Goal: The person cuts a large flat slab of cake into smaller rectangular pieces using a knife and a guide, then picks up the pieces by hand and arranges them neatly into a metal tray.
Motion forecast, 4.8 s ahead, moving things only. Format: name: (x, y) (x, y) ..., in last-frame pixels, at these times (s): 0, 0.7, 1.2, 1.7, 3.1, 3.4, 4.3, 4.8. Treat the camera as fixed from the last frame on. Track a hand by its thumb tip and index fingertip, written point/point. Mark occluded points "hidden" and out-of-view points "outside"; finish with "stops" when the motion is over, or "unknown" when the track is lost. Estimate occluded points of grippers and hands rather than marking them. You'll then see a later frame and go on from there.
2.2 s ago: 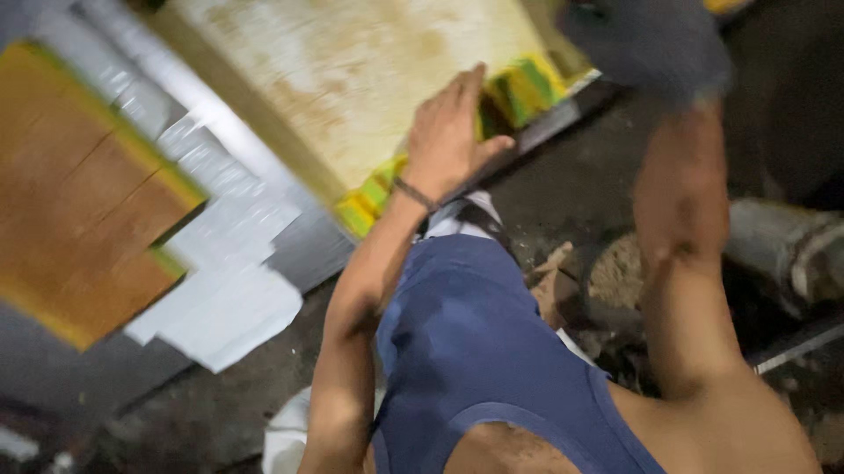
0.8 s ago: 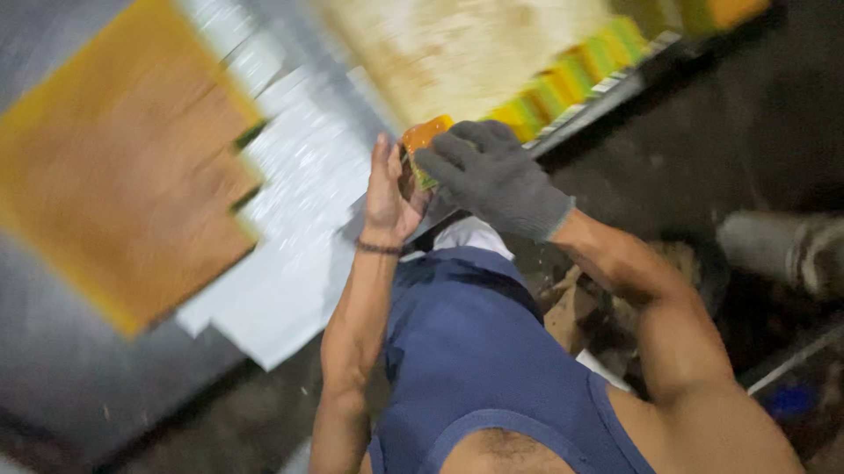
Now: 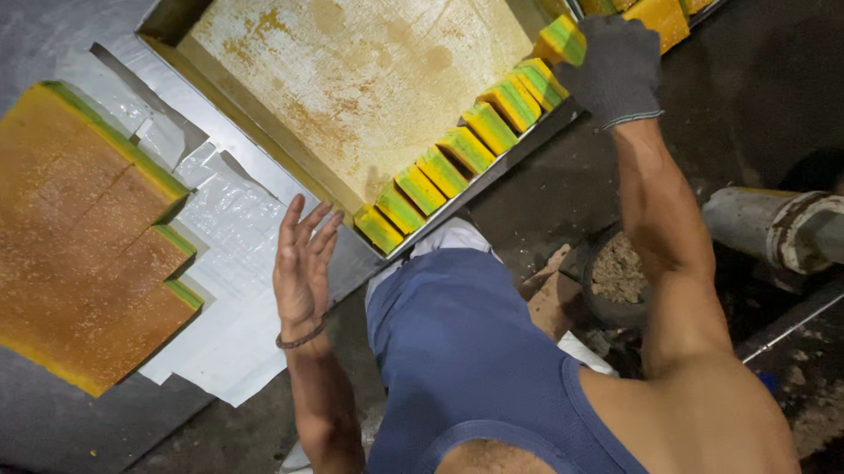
layered cake piece: (561, 42) hidden hidden hidden (554, 18) stops
layered cake piece: (166, 305) (166, 305) (166, 305) (181, 276) (345, 140) (352, 140) (348, 183) (348, 183)
layered cake piece: (136, 333) (136, 333) (136, 333) (136, 333) (377, 124) (373, 122) (365, 165) (365, 165)
layered cake piece: (108, 357) (108, 357) (108, 357) (108, 357) (108, 357) (108, 357) (108, 357) (120, 331)
layered cake piece with yellow edge: (86, 375) (86, 375) (86, 375) (86, 375) (86, 375) (86, 375) (86, 375) (88, 353)
left hand: (285, 248)/(299, 198) (221, 311)/(232, 258) (212, 300)/(192, 282) (209, 308)/(204, 276) (366, 161)/(339, 104) (375, 165)/(346, 115) (149, 326)/(134, 328) (160, 303)/(128, 313)

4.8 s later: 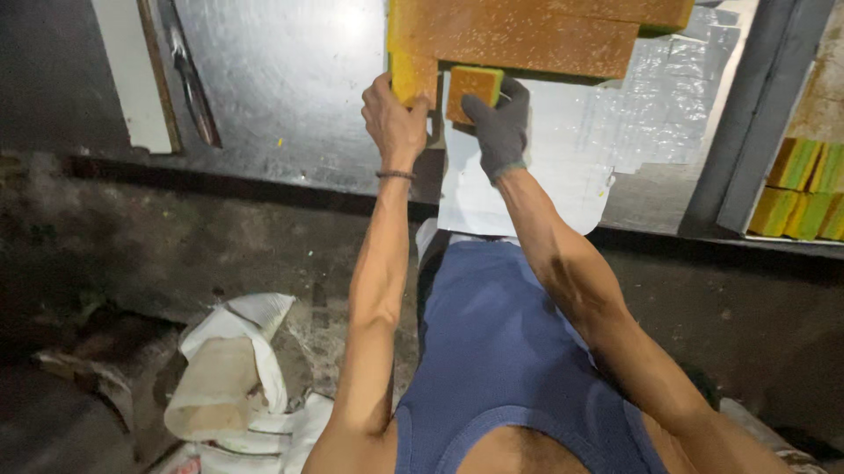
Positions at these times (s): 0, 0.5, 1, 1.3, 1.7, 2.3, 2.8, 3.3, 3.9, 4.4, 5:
layered cake piece: (472, 95) (705, 206) outside (821, 163) (794, 173) (839, 196) outside stops
layered cake piece with yellow edge: (413, 79) (511, 86) outside (834, 166) (799, 179) (835, 194) outside stops
layered cake piece: (605, 49) (605, 49) (605, 49) (605, 49) (605, 49) (605, 49) (657, 97) (513, 153) (743, 174) (804, 203) outside
layered cake piece: (554, 43) (554, 43) (554, 43) (554, 43) (554, 43) (554, 43) (554, 43) (592, 109) outside outside (839, 216)
left hand: (424, 95)/(389, 72) (453, 95)/(431, 61) (790, 148)/(803, 113) (786, 149)/(757, 138) (770, 151)/(732, 149) (768, 160)/(778, 132) (564, 151)/(562, 129) (495, 162)/(466, 121) (686, 207)/(693, 137) (793, 226)/(832, 177) (818, 242)/(830, 185)
right hand: (467, 98)/(499, 78) (687, 212)/(693, 180) outside (789, 167)/(804, 142) (780, 182)/(771, 149) (823, 168)/(840, 136) (632, 90)/(669, 69) (574, 104)/(616, 84) outside (825, 202)/(831, 179) outside

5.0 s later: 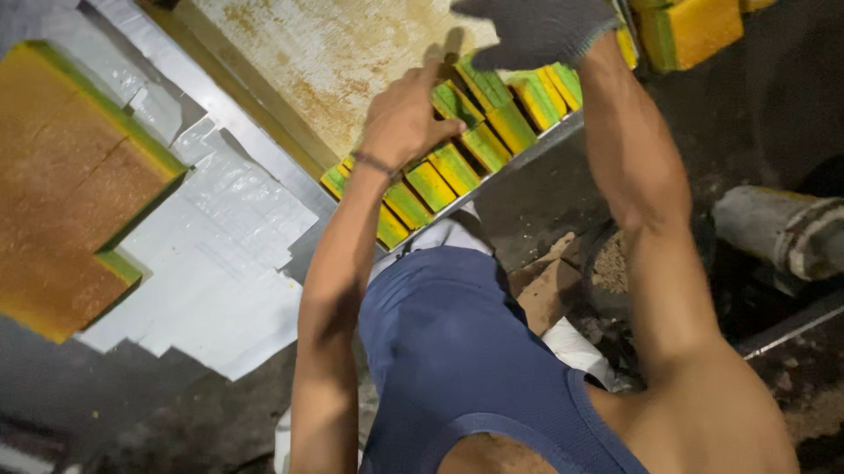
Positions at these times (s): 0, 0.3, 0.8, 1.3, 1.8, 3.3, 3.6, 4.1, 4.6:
layered cake piece: (452, 105) (420, 122) stops
layered cake piece: (107, 279) (107, 279) (107, 279) (73, 281) (49, 406) (437, 90) (419, 95) hidden hidden
layered cake piece: (79, 303) (79, 303) (79, 303) (79, 303) (76, 286) (457, 74) (449, 84) hidden hidden
layered cake piece with yellow edge: (54, 323) (54, 323) (54, 323) (54, 323) (54, 323) (54, 323) (54, 323) (54, 323) (19, 335)
left hand: (462, 127)/(430, 64) (293, 209)/(258, 178) (107, 305)/(89, 310) (92, 284)/(75, 279) (107, 387)/(92, 367) (445, 132)/(417, 70) (436, 131)/(402, 53) (112, 263)/(30, 308) (88, 300)/(4, 323)
right hand: (465, 57)/(464, 12) (347, 181)/(337, 132) (186, 220)/(193, 177) (128, 248)/(134, 197) (119, 274)/(133, 235) (456, 93)/(444, 66) (468, 84)/(447, 34) (361, 166)/(364, 98) (343, 217)/(347, 149)

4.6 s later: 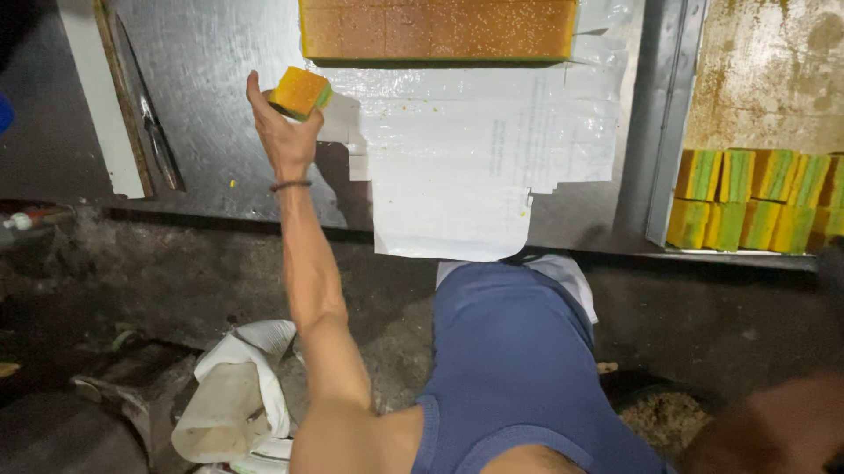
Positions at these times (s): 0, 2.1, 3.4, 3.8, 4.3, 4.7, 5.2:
layered cake piece with yellow edge: (301, 92) hidden outside stops
layered cake piece: (547, 32) (547, 32) (569, 134) (484, 167) (723, 142) (731, 136) (739, 130)
layered cake piece: (498, 32) (498, 32) hidden (585, 95) outside (787, 111) (807, 127)
left hand: (320, 108)/(252, 68) (555, 226)/(531, 160) (529, 159)/(512, 117) (485, 184)/(467, 135) (649, 178)/(663, 102) (660, 156)/(684, 100) (678, 168)/(705, 95)
right hand: (689, 218)/(747, 171) outside (629, 102)/(639, 79) (579, 89)/(606, 78) (781, 118)/(824, 83) (708, 134)/(720, 102) (725, 134)/(729, 87)

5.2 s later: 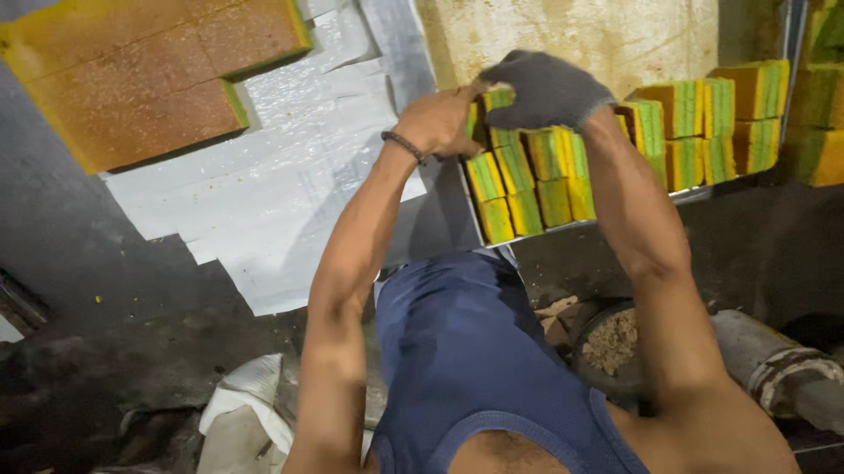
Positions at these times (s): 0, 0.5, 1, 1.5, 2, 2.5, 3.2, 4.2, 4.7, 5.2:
layered cake piece: (472, 121) (485, 181) stops
layered cake piece: (498, 112) (516, 172) stops
layered cake piece: (215, 111) (215, 111) (253, 178) (188, 245) (383, 140) (461, 144) (564, 148) stops
layered cake piece: (170, 126) (170, 126) (170, 126) (247, 148) (530, 114) (565, 76) (598, 140) stops
layered cake piece: (129, 141) (129, 141) (129, 141) (129, 141) (129, 141) (129, 141) (129, 141) (256, 169) (535, 199) (612, 95)
layered cake piece with yellow edge: (94, 151) (94, 151) (94, 151) (94, 151) (94, 151) (94, 151) (94, 151) (183, 167) (290, 184) (597, 113)
left hand: (476, 154)/(476, 82) (290, 194)/(257, 167) (247, 208)/(239, 175) (218, 252)/(194, 211) (410, 172)/(361, 110) (528, 137)/(534, 68) (488, 120)/(467, 50) (245, 161)/(169, 157) (329, 196)/(258, 149) (581, 152)/(606, 56)
right hand: (489, 118)/(484, 72) (328, 136)/(339, 100) (301, 157)/(321, 109) (277, 147)/(298, 99) (533, 126)/(558, 75) (555, 100)/(555, 61) (585, 71)/(593, 12) (293, 162)/(319, 114) (546, 208)/(568, 157) (608, 110)/(616, 81)

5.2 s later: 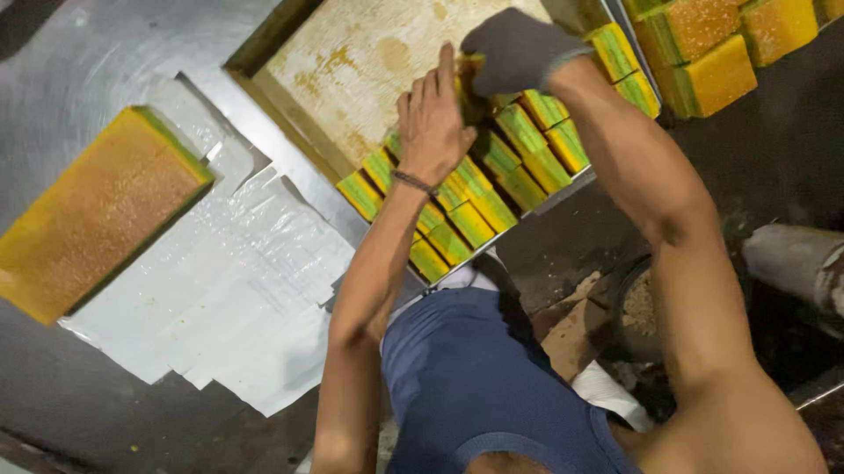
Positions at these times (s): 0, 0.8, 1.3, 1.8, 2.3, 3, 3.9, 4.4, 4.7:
layered cake piece: (472, 68) (498, 87) (516, 99) stops
layered cake piece with yellow edge: (462, 92) (484, 109) (498, 119) stops
layered cake piece: (185, 178) (185, 178) (220, 170) (142, 283) (145, 327) (493, 92) (512, 67) (523, 53) (523, 53)
layered cake piece: (157, 205) (157, 205) (157, 205) (157, 205) (194, 185) (512, 53) (535, 45) (551, 40) (551, 40)
layered cake piece with yellow edge: (142, 133) (142, 133) (142, 133) (142, 133) (142, 133) (142, 133) (142, 133) (176, 133) (222, 121)
left hand: (473, 131)/(442, 38) (470, 123)/(431, 54) (261, 285)/(225, 268) (191, 272)/(177, 236) (222, 315)/(163, 289) (498, 124)/(472, 62) (415, 105)/(389, 58) (197, 142)/(159, 93) (241, 132)/(199, 55)
right hand: (478, 83)/(476, 52) (483, 44)/outside (242, 122)/(269, 105) (195, 184)/(212, 147) (216, 189)/(237, 144) (503, 70)/(510, 33) (596, 65)/(587, 19) (557, 194)/(553, 141) (474, 233)/(467, 184)

